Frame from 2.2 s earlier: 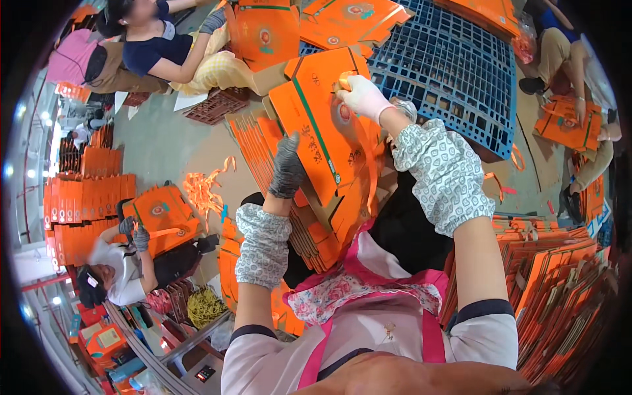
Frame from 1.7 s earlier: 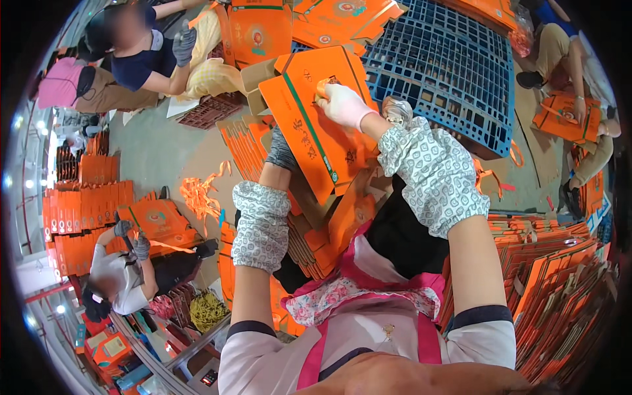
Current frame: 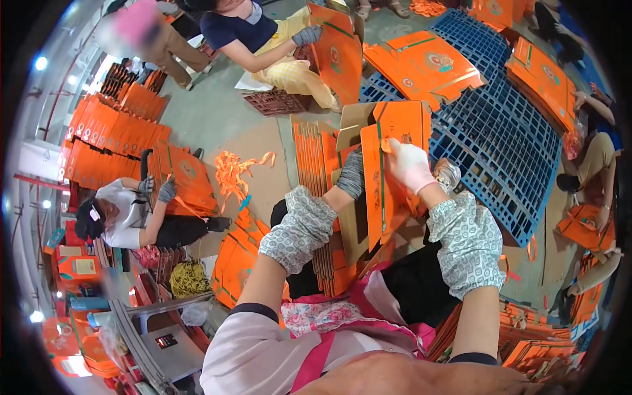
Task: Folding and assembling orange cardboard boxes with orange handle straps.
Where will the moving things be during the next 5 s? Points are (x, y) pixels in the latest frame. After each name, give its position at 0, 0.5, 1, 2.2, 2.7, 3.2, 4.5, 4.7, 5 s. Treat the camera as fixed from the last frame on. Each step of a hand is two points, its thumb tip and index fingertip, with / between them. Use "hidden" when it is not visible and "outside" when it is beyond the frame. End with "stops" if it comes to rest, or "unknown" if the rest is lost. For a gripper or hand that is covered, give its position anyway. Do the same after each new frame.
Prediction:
orange cardboard box: (393, 173) (384, 176) hidden hidden hidden (366, 177) (371, 184) (372, 170) (300, 52)
orange handle strap: (387, 146) (401, 161) (476, 159) (376, 183) (376, 181) (380, 182) (376, 174) (414, 157) (391, 123)
orange handle strap: hidden (416, 201) (484, 221) hidden hidden hidden hidden (459, 199) (482, 218)
right hand: (393, 152)/(394, 149) (419, 164)/(413, 161) (580, 173)/(561, 138) (383, 212)/(385, 208) (380, 214)/(380, 211) (380, 212)/(384, 212) (384, 206)/(386, 205) (475, 177)/(469, 170) (555, 184)/(536, 173)

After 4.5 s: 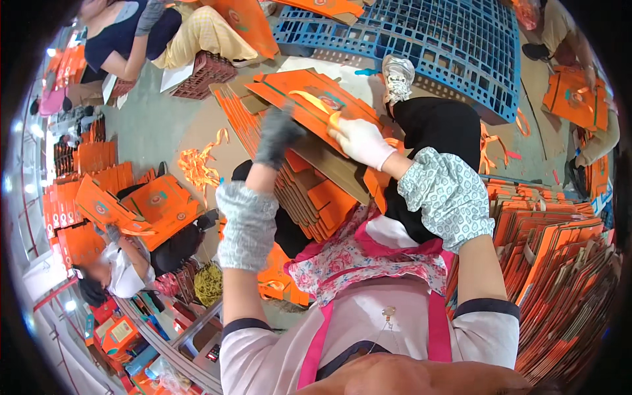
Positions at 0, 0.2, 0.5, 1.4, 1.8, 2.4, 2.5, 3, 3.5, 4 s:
orange cardboard box: (316, 114) (304, 99) (155, 36) (297, 105) (302, 96) (319, 82) (317, 83) (326, 95) (338, 95) (338, 95)
orange handle strap: (314, 102) (345, 67) (289, 43) hidden hidden hidden hidden hidden hidden hidden
orange handle strap: hidden (415, 92) (451, 105) (362, 67) (333, 68) (331, 61) (330, 60) (329, 54) (335, 60) (334, 59)
left hand: (286, 103)/(291, 101) (256, 134)/(257, 120) (159, 72)/(150, 66) (251, 117)/(259, 100) (263, 91)/(259, 78) (282, 88)/(282, 72) (283, 89)/(282, 73) (304, 87)/(305, 70) (297, 53)/(313, 56) (307, 61)/(317, 60)
right hand: (337, 131)/(340, 128) (424, 61)/(414, 56) (529, 47)/(500, 38) (362, 59)/(355, 63) (333, 67)/(329, 69) (323, 48)/(323, 47) (325, 50)/(323, 48) (330, 52)/(333, 53) (337, 59)/(338, 61) (335, 60)/(338, 61)

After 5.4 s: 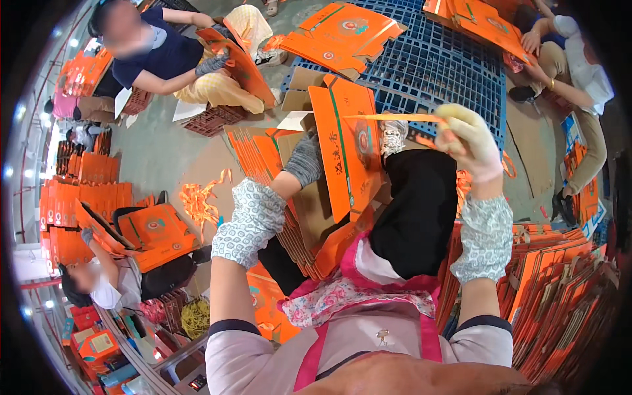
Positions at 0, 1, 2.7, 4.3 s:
orange cardboard box: (346, 148) hidden hidden (334, 131)
orange handle strap: (395, 118) (343, 137) (332, 132) (336, 124)
right hand: (446, 117)/(432, 109) (368, 121)/(366, 119) (337, 170)/(338, 167) (346, 156)/(342, 159)

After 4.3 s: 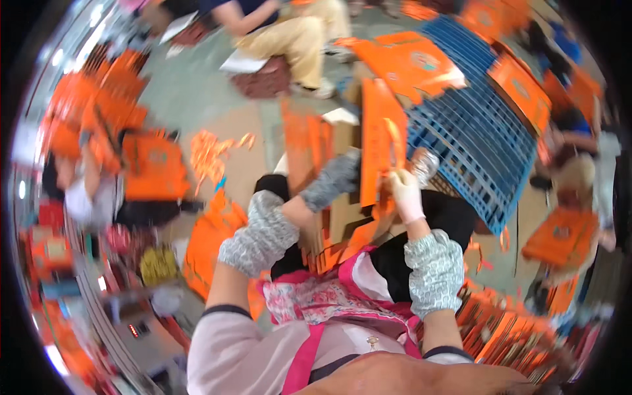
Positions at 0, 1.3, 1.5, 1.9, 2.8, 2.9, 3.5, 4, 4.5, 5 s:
orange cardboard box: (380, 148) (234, 268) stops
bunch of orange handle straps: hidden hidden hidden (448, 238) (453, 229) (455, 229) (473, 219) (481, 224) (490, 211) (458, 181)
left hand: (361, 162)/(368, 165) (184, 307)/(181, 301) (180, 277)/(172, 271) (217, 199)/(217, 183) (248, 189)/(253, 172) (247, 192)/(251, 175) (251, 199)/(254, 184) (279, 192)/(284, 181) (292, 189)/(298, 176) (437, 216)/(445, 180)
right hand: (391, 175)/(385, 176) (504, 151)/(501, 143) (506, 209)/(506, 206) (450, 229)/(452, 229) (451, 226)/(452, 230) (459, 224)/(457, 227) (487, 217)/(485, 213) (490, 221)/(489, 224) (505, 212)/(501, 206) (489, 167)/(471, 155)

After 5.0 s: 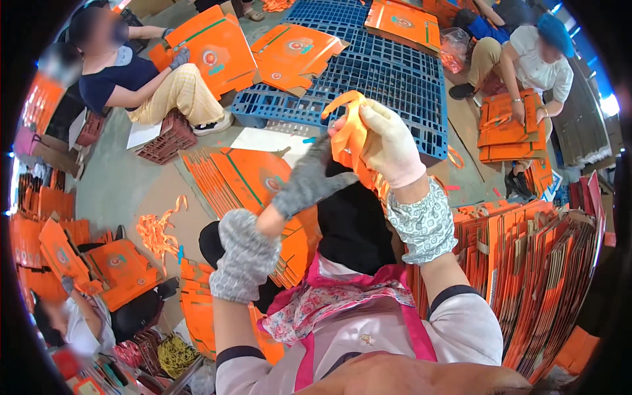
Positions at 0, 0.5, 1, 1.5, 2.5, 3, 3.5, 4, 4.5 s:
orange cardboard box: (265, 188) (265, 188) (265, 188) (265, 188) (272, 197) (274, 190) (267, 176) (266, 148) (273, 149)
bunch of orange handle straps: (348, 133) (430, 74) (321, 130) (294, 195) (312, 190) (315, 195) (318, 196) (312, 185) (305, 164)
left hand: (355, 175)/(346, 139) (380, 161)/(379, 139) (329, 153)/(332, 145) (299, 240)/(308, 250) (235, 177)/(217, 174) (245, 163)/(228, 160) (240, 173)/(239, 171) (246, 163)/(246, 157) (259, 175)/(254, 158)
right hand: (371, 104)/(349, 104) (458, 24)/(442, 21) (328, 118)/(312, 102) (280, 121)/(269, 125) (285, 132)/(277, 132) (287, 133)/(280, 133) (290, 133)/(284, 130) (276, 126)/(274, 128) (271, 122)/(270, 121)

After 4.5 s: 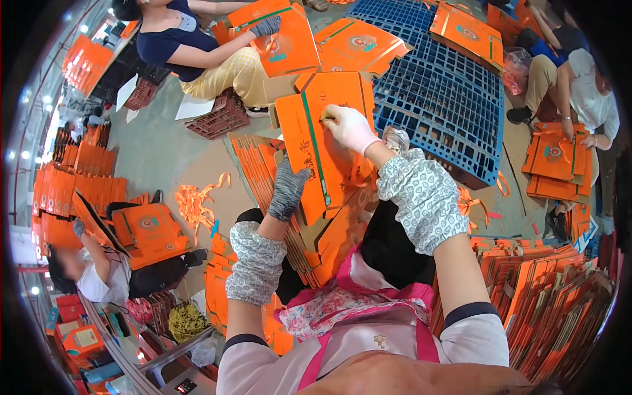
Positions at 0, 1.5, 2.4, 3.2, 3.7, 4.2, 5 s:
orange cardboard box: (326, 146) (349, 158) (337, 157) (332, 157) (336, 161) (326, 170) (326, 166)
bunch of orange handle straps: (355, 168) (342, 132) (332, 139) (330, 142) (339, 142) (440, 141) (399, 165)
left hand: (308, 170)/(305, 152) (323, 136)/(327, 128) (315, 142)/(321, 137) (311, 146)/(318, 143) (304, 144)/(316, 142) (314, 178)/(328, 174) (316, 180)/(322, 179)
right hand: (327, 120)/(326, 118) (340, 134)/(336, 135) (330, 137)/(330, 139) (330, 143)/(334, 147) (341, 142)/(348, 151) (469, 109)/(458, 107) (423, 112)/(407, 111)

